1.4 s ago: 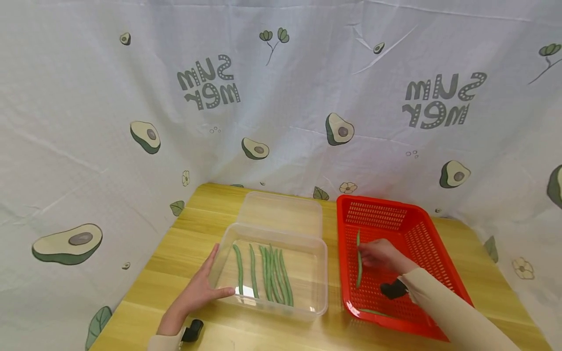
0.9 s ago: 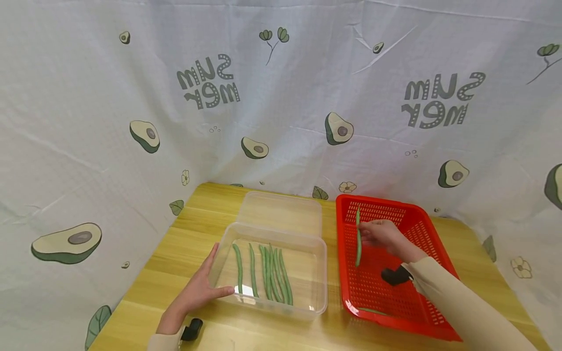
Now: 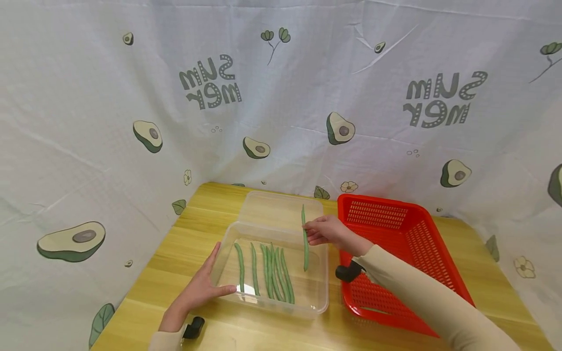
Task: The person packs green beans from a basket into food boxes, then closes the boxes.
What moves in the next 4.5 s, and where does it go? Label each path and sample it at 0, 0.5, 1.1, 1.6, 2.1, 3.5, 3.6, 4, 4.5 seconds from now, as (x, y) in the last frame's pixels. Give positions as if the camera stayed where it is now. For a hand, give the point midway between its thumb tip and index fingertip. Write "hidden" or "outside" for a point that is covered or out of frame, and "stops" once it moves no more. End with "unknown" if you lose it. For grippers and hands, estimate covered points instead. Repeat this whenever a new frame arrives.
green bean: (306, 239) (289, 255) (280, 269) (278, 275) (278, 275) hidden hidden hidden hidden
right hand: (315, 231) (298, 250) (288, 267) (288, 273) (286, 275) (334, 192) (332, 192) (332, 204) (332, 205)

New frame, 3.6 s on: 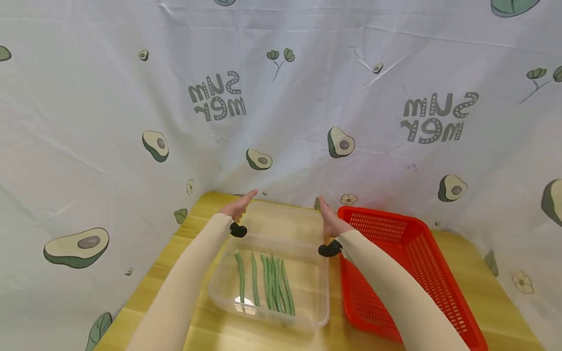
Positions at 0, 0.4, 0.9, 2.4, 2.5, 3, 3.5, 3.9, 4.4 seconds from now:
translucent plastic box lid: (283, 223) (284, 223) (283, 220) (288, 205) (287, 206) (282, 217) (274, 230) (265, 250) (265, 267)
left hand: (265, 193) (273, 201) (271, 199) (257, 193) (256, 194) (252, 207) (242, 228) (230, 253) (230, 272)
right hand: (333, 202) (332, 214) (332, 215) (338, 221) (338, 221) (334, 226) (326, 251) (316, 281) (311, 303)

